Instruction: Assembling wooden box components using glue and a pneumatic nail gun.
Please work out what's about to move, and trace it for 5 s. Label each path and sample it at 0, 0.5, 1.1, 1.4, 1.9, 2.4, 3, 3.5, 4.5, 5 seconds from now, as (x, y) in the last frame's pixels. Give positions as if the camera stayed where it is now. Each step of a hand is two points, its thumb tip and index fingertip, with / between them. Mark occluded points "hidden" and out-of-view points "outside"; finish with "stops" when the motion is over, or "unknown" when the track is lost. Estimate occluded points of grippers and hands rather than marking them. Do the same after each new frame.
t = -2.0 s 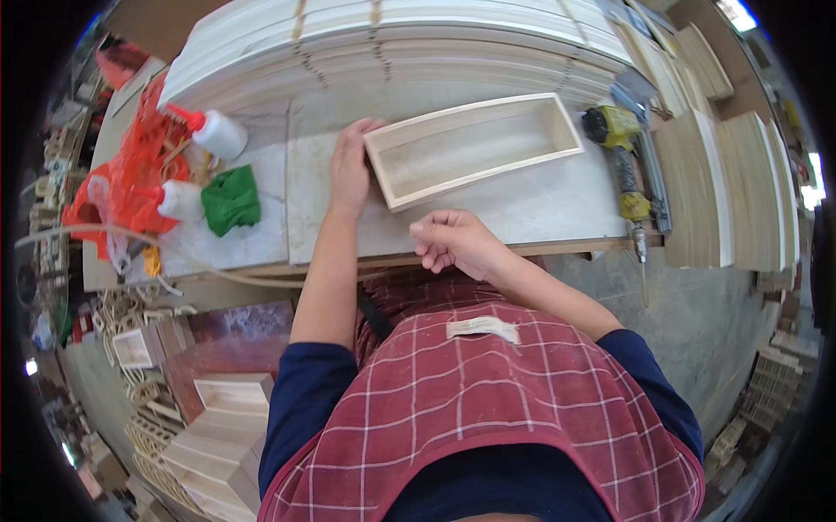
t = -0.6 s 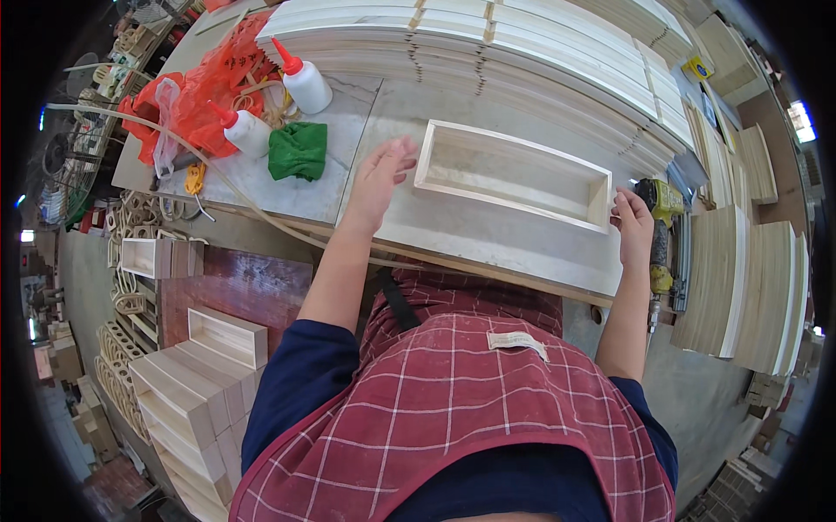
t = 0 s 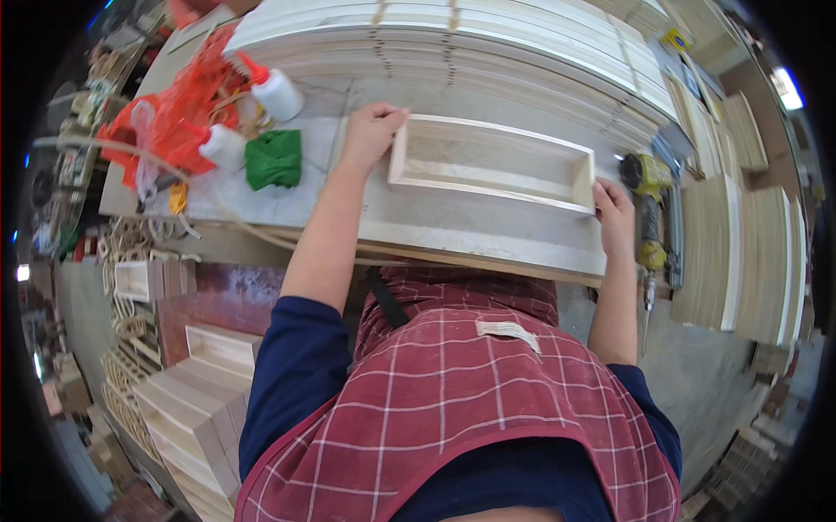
large white glue bottle with red nozzle: (274, 93) (274, 93) (274, 93) (274, 93) (274, 93) (274, 93) (329, 86) (563, 121) (474, 103) (476, 120)
left hand: (406, 113)/(404, 119) (365, 132)/(369, 145) (385, 175)/(386, 184) (387, 171)/(384, 187) (399, 173)/(392, 188) (313, 113)/(307, 116) (347, 84)/(304, 68) (413, 202)/(394, 182) (342, 183)/(341, 186) (344, 182)/(345, 186)
right hand: (597, 183)/(590, 180) (604, 194)/(596, 196) (596, 206)/(594, 214) (599, 202)/(595, 210) (593, 200)/(593, 212) (610, 206)/(605, 210) (582, 209)/(551, 208) (596, 138)/(578, 108) (467, 112)/(509, 68) unknown

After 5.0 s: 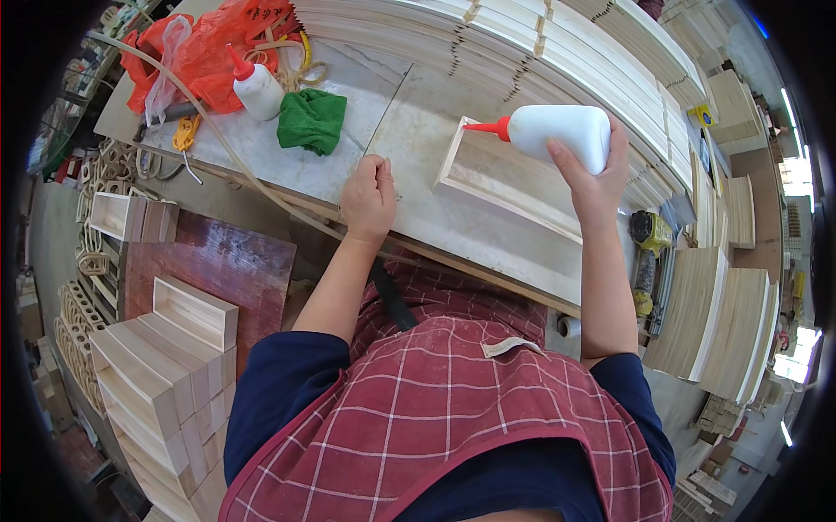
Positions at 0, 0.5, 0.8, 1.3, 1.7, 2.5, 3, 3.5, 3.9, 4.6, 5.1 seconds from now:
large white glue bottle with red nozzle: (549, 150) (547, 168) (545, 181) (562, 199) (601, 227) (660, 284) (683, 254) (566, 122) (576, 127) (652, 195) (679, 233)

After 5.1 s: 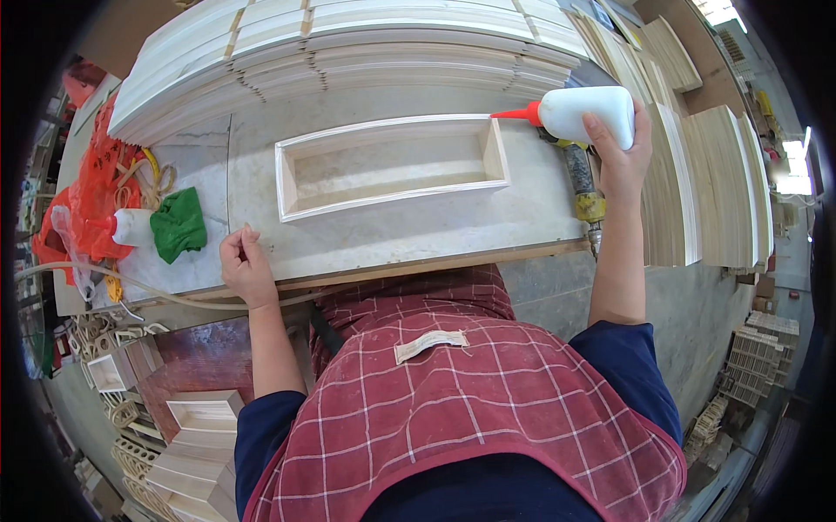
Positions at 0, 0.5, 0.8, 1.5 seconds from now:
large white glue bottle with red nozzle: (581, 115) (590, 138) (600, 171) (547, 142)
left hand: (246, 230)/(246, 235) (244, 228)/(247, 241) (240, 229)/(246, 241) (324, 208)/(288, 180)
right hand: (586, 114)/(616, 95) (598, 138)/(626, 119) (610, 173)/(638, 149) (592, 155)/(544, 132)

